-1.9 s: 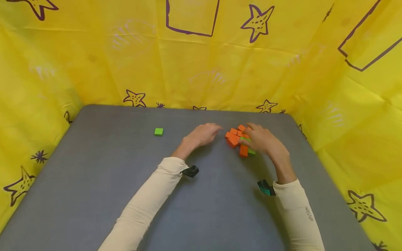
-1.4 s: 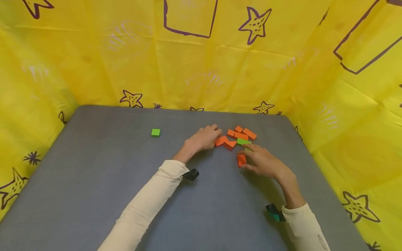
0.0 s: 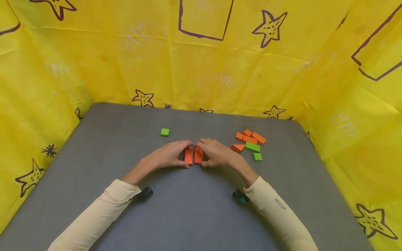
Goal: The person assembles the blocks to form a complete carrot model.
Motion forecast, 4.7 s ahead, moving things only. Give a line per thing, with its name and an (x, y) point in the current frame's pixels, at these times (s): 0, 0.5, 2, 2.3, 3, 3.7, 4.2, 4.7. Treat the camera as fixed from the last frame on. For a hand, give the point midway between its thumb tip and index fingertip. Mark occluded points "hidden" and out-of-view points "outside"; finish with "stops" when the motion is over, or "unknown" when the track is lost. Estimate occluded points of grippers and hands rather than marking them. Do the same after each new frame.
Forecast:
orange rectangular block: (259, 138) (259, 138) (259, 137) (267, 145) (245, 139) (205, 156) stops
right hand: (195, 157) (187, 157) (259, 141) (266, 144) (242, 141) (199, 159) (193, 158) (194, 158)

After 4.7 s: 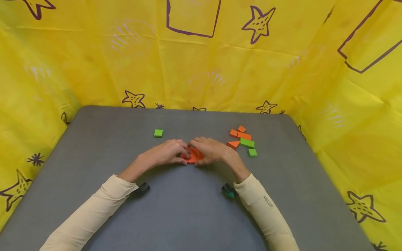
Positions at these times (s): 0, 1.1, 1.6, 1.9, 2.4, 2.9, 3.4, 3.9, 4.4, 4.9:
small orange square block: (234, 132) (234, 132) (234, 134) (231, 135) (229, 135) (224, 134) (192, 171) (189, 167) stops
right hand: (189, 158) (230, 129) (232, 134) (228, 135) (227, 136) (222, 136) (190, 173) (192, 171) stops

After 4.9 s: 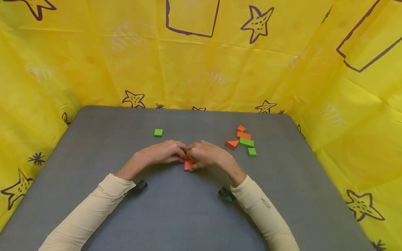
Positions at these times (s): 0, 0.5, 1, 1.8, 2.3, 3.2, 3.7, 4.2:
small orange square block: (241, 128) (241, 128) (241, 128) (241, 128) (241, 128) (255, 132) (257, 130) (228, 138)
right hand: (190, 169) (189, 169) (189, 169) (190, 169) (209, 133) (253, 134) (255, 130) (226, 141)

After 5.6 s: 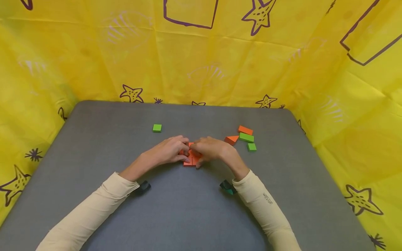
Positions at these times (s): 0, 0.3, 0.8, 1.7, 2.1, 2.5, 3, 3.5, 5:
orange rectangular block: (246, 130) (246, 130) (246, 130) (251, 131) (251, 130) (250, 126) (208, 152) (190, 170) (189, 169)
right hand: (194, 163) (194, 163) (205, 145) (253, 132) (253, 132) (253, 130) (214, 153) (195, 173) (192, 175)

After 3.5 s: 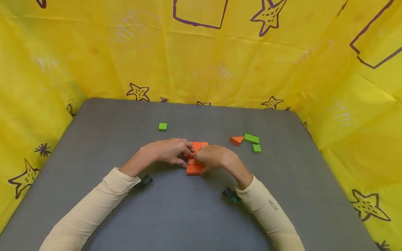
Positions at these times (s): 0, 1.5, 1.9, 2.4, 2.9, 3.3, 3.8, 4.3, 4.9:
orange triangular block: hidden hidden hidden (237, 141) (236, 140) (235, 140) (226, 145) (206, 164) (196, 177)
right hand: (200, 173) (197, 174) (211, 150) (236, 140) (236, 141) (237, 141) (228, 148) (209, 166) (196, 179)

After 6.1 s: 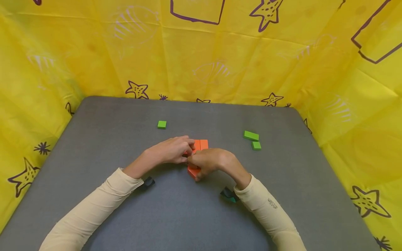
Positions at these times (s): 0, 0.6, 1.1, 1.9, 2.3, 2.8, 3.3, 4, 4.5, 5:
green rectangular block: (251, 135) (251, 135) (251, 135) (249, 134) (214, 124) (194, 133) stops
left hand: (186, 162) (186, 162) (197, 158) stops
right hand: (194, 178) (195, 173) (239, 131) (248, 135) (213, 126) (193, 134) (194, 135) (194, 136) (236, 137) (249, 144)

